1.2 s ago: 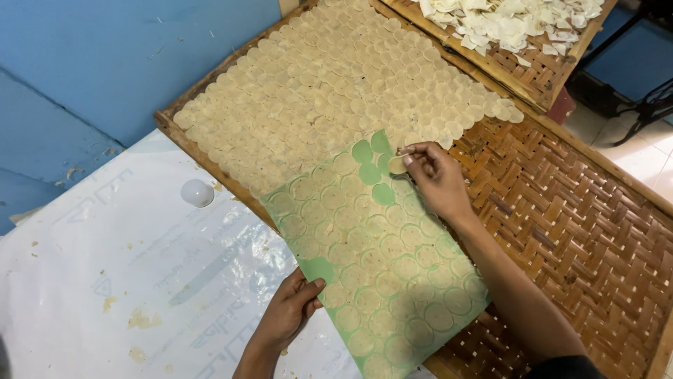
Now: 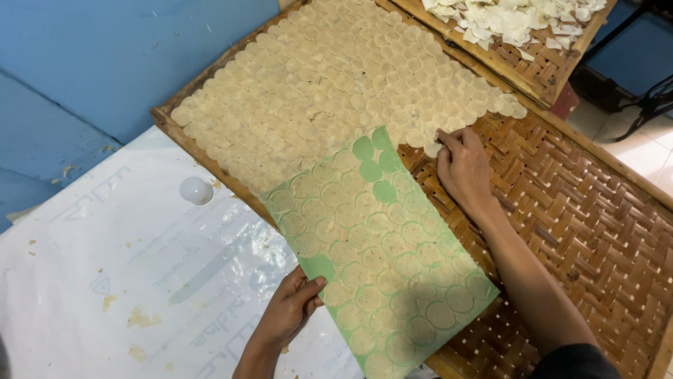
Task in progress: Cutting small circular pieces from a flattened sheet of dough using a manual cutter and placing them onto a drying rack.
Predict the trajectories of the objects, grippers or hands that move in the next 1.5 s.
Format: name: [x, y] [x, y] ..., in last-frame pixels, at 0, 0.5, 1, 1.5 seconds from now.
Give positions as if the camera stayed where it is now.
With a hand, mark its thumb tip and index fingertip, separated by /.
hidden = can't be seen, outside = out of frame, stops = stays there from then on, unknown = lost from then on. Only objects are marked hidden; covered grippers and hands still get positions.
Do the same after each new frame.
small round dough piece: [344, 161] [344, 159] [341, 162] [371, 162]
right hand: [447, 147]/[441, 132] [364, 174]/[363, 153] [349, 163]/[351, 161] [377, 163]/[382, 145]

